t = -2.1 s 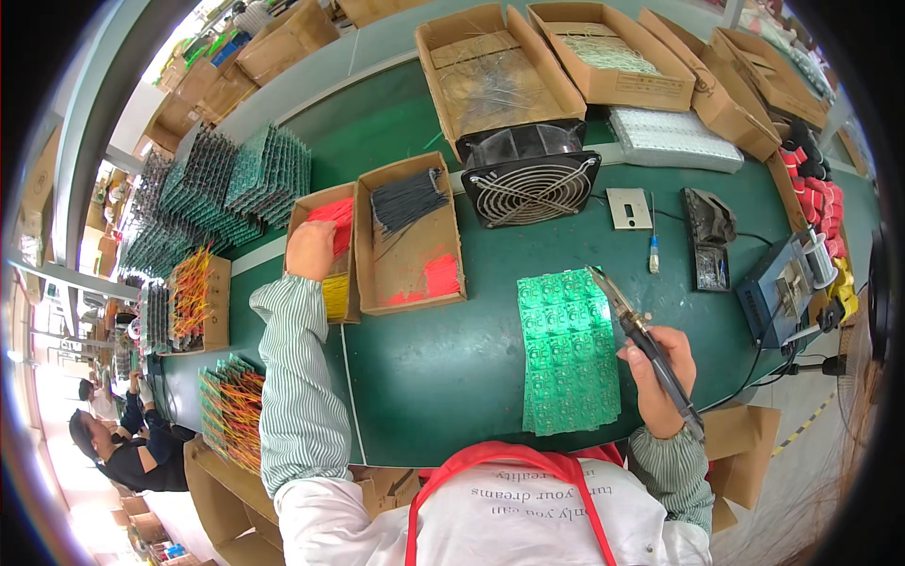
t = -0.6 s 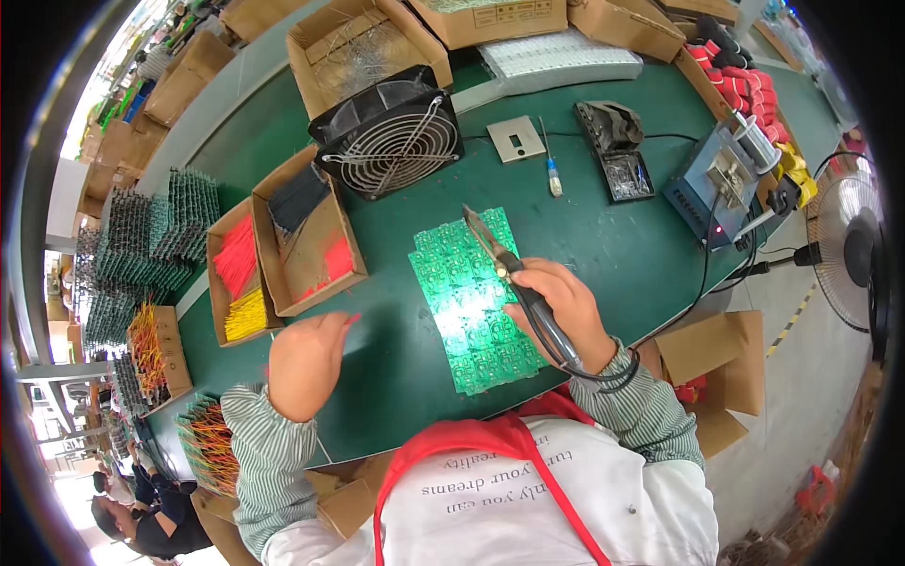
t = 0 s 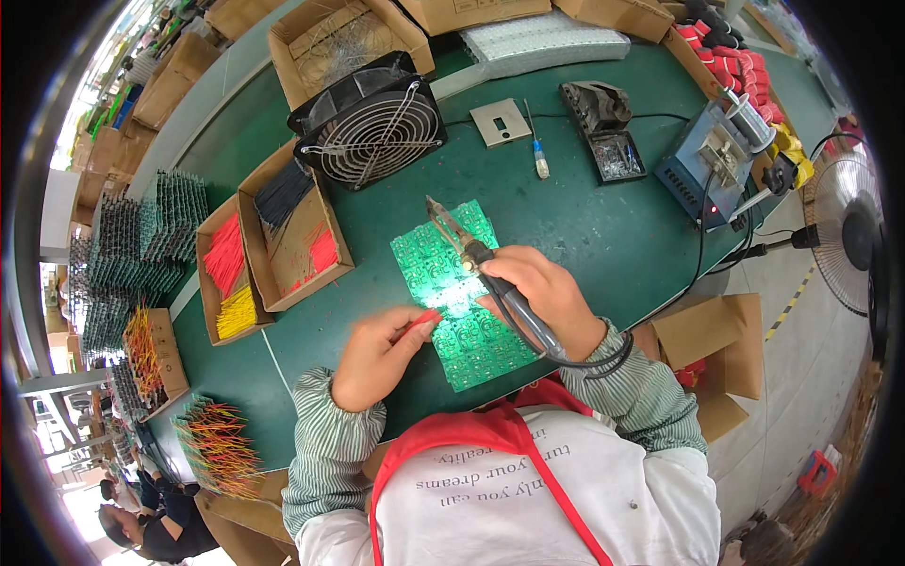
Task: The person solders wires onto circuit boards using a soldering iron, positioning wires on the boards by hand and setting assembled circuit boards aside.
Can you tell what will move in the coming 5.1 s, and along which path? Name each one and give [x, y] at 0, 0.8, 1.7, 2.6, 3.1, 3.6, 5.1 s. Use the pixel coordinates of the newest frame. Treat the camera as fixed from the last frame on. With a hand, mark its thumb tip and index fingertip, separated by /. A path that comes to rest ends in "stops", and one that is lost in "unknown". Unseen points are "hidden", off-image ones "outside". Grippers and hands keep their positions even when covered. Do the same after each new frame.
soldering iron: [498, 286] [555, 265] [519, 254] [548, 251] [545, 245] [545, 239] [584, 238]
bunch of red wires: [420, 321] [382, 252] [389, 249] [284, 222] [412, 239] [412, 239] [399, 211]
left hand: [427, 328]/[428, 322] [393, 258]/[387, 253] [403, 259]/[395, 252] [312, 223]/[308, 225] [422, 246]/[414, 239] [422, 249]/[412, 244] [397, 218]/[398, 209]
right hand: [486, 304]/[491, 265] [530, 282]/[539, 253] [495, 266]/[502, 249] [526, 259]/[534, 239] [521, 253]/[529, 234] [523, 246]/[531, 226] [560, 243]/[569, 227]

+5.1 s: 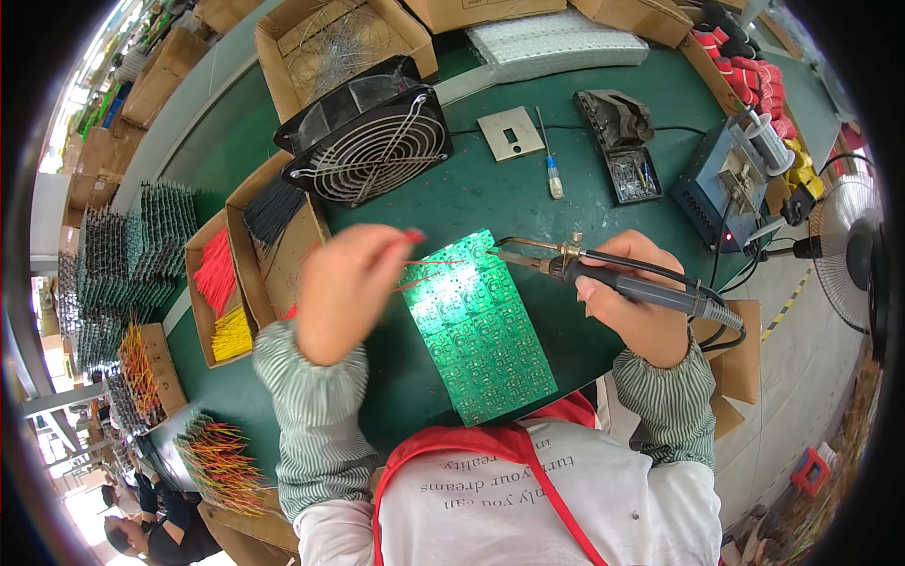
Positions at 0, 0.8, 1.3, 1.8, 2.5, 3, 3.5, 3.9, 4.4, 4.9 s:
soldering iron: [605, 280] [615, 275] [617, 270] [597, 329] [553, 333] [572, 333] [577, 327] [577, 324] [598, 321] [604, 318]
bunch of red wires: [403, 241] [459, 248] [408, 270] [356, 294] [404, 311] [355, 302] [432, 301] [433, 301] [316, 280] [455, 291]
left hand: [401, 248]/[401, 238] [470, 256]/[458, 253] unknown
right hand: [581, 286]/[590, 267] [583, 276]/[592, 261] [587, 271]/[596, 256] [573, 336]/[584, 317] [521, 342]/[531, 323] [547, 342]/[556, 324] [552, 335]/[563, 318] [551, 333]/[561, 314] [573, 331]/[583, 310] [581, 327]/[586, 306]

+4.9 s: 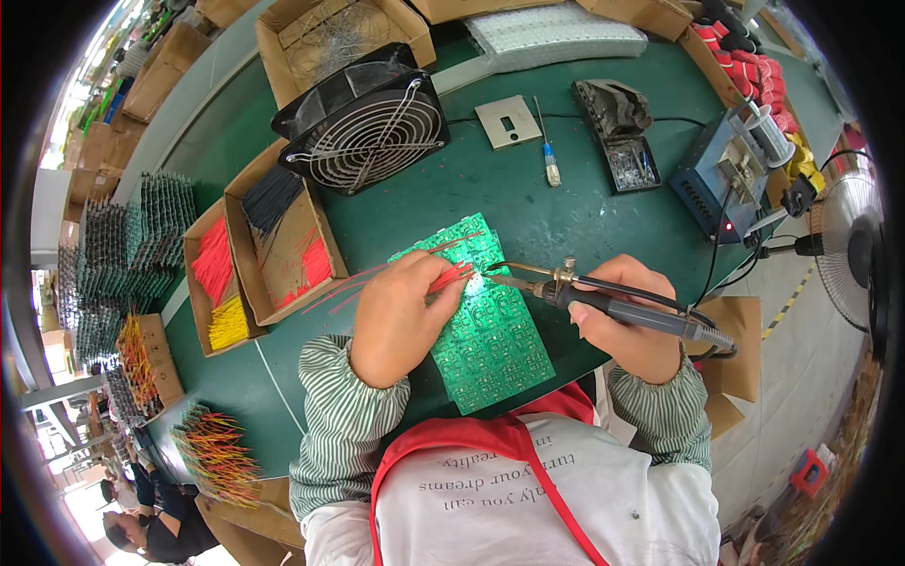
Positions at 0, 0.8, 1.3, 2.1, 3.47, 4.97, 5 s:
soldering iron: [601, 303] [615, 302] [625, 297] [619, 301] [585, 356] [597, 352] [598, 352]
bunch of red wires: [450, 276] [339, 242] [475, 262] [475, 259] [406, 337] [436, 329] [437, 327]
left hand: [460, 286]/[447, 279] [350, 248]/[339, 246] [482, 272]/[471, 263] [483, 271]/[473, 264] [410, 340]/[401, 333] [443, 333]/[437, 329] [451, 333]/[444, 330]
right hand: [577, 312]/[582, 291] [588, 311]/[597, 289] [599, 299]/[609, 283] [593, 309]/[605, 293] [560, 361]/[572, 345] [575, 360]/[585, 345] [575, 360]/[585, 345]

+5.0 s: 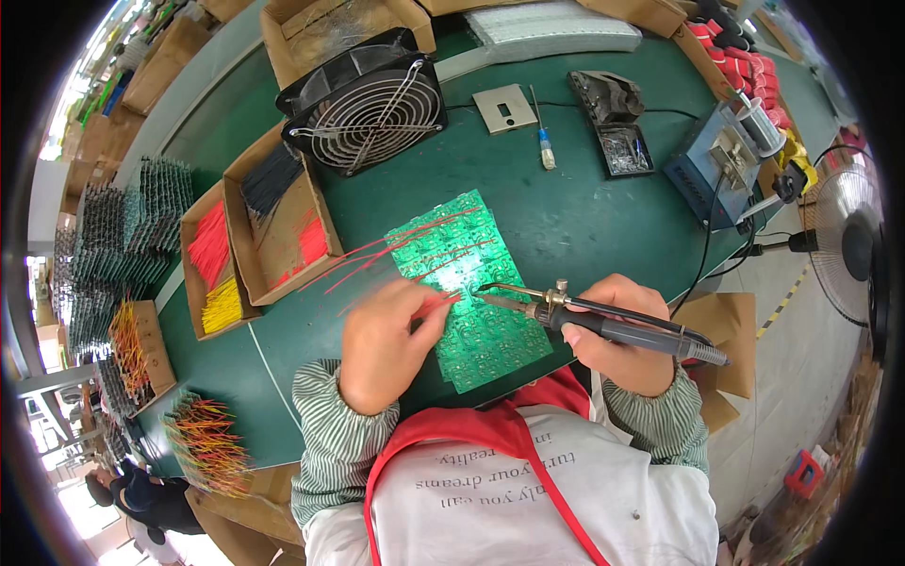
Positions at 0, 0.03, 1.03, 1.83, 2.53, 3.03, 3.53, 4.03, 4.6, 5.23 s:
soldering iron: [594, 324] [595, 324] [605, 318] [607, 311] [628, 311] [633, 306] [636, 306] [604, 362] [578, 362] [594, 361]
bunch of red wires: [431, 304] [433, 302] [339, 280] [462, 286] [364, 252] [491, 273] [492, 273] [419, 347] [426, 347] [336, 321]
left hand: [438, 308]/[432, 305] [446, 309]/[439, 305] [350, 275]/[345, 270] [470, 297]/[461, 287] [371, 258]/[363, 257] [496, 284]/[486, 279] [496, 284]/[488, 279] [422, 357]/[418, 349] [437, 350]/[429, 343] [367, 322]/[361, 321]
right hand: [571, 332]/[581, 317] [572, 332]/[581, 317] [584, 326]/[593, 310] [583, 317]/[593, 299] [605, 316]/[613, 298] [608, 309]/[617, 291] [613, 310]/[622, 289] [583, 367]/[596, 354] [549, 368]/[564, 356] [570, 374]/[580, 356]

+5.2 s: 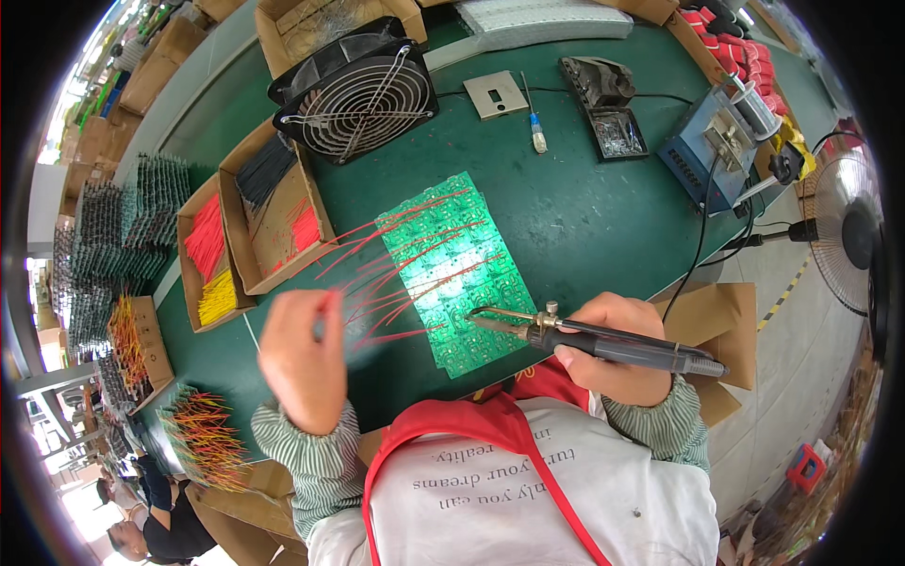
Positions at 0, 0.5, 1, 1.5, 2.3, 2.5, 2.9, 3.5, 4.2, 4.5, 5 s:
soldering iron: [588, 342] [598, 337] [598, 334] [619, 332] [621, 327] [629, 328] [646, 326] [638, 319] [626, 358] [592, 381] [583, 376]
bunch of red wires: [327, 304] [445, 316] [445, 317] [431, 306] [469, 305] [433, 293] [494, 297] [493, 293] [410, 348] [432, 359] [431, 364]
left hand: [357, 305]/[352, 304] [454, 325]/[448, 319] [452, 326]/[447, 322] [433, 309]/[426, 303] [477, 314]/[471, 306] [427, 298]/[422, 292] [497, 302]/[487, 297] [500, 302]/[490, 297] [408, 344]/[402, 341] [445, 365]/[438, 360] [445, 366]/[437, 362]
right hand: [564, 356]/[574, 336] [574, 341]/[586, 328] [576, 339]/[588, 324] [597, 338]/[609, 325] [600, 333]/[611, 317] [610, 333]/[619, 318] [627, 329]/[636, 314] [616, 323]/[626, 308] [605, 367]/[620, 354] [569, 389]/[581, 373] [555, 386]/[567, 369]

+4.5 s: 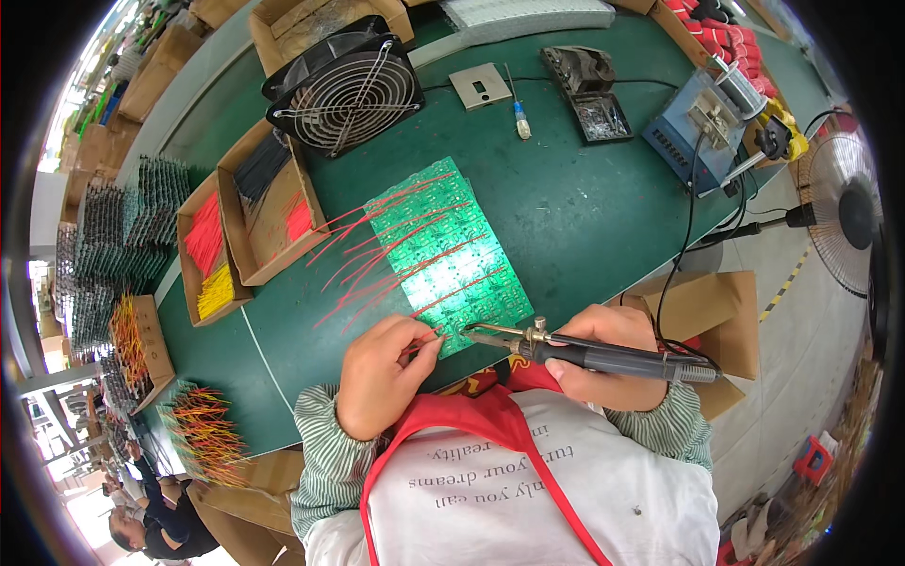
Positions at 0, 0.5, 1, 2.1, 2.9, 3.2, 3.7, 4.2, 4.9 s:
soldering iron: [580, 355] [571, 351] [587, 343] [595, 340] [603, 341] [634, 331] [656, 340] [637, 333] [655, 316]
bunch of red wires: [421, 341] [420, 347] [324, 324] [442, 330] [443, 329] [417, 335] [432, 354] [488, 397] [577, 380]
left hand: [434, 347]/[427, 342] [434, 348]/[426, 344] [345, 318]/[338, 317] [453, 334]/[446, 330] [455, 333]/[447, 331] [415, 337]/[412, 332] [439, 380]/[438, 364] [487, 407]/[496, 389] [576, 403]/[576, 389]
right hand: [556, 364]/[567, 348] [542, 362]/[554, 344] [568, 352]/[579, 337] [573, 355]/[583, 334] [576, 354]/[590, 334] [603, 343]/[618, 322] [630, 350]/[644, 328] [617, 343]/[627, 324] [627, 320]/[636, 300]

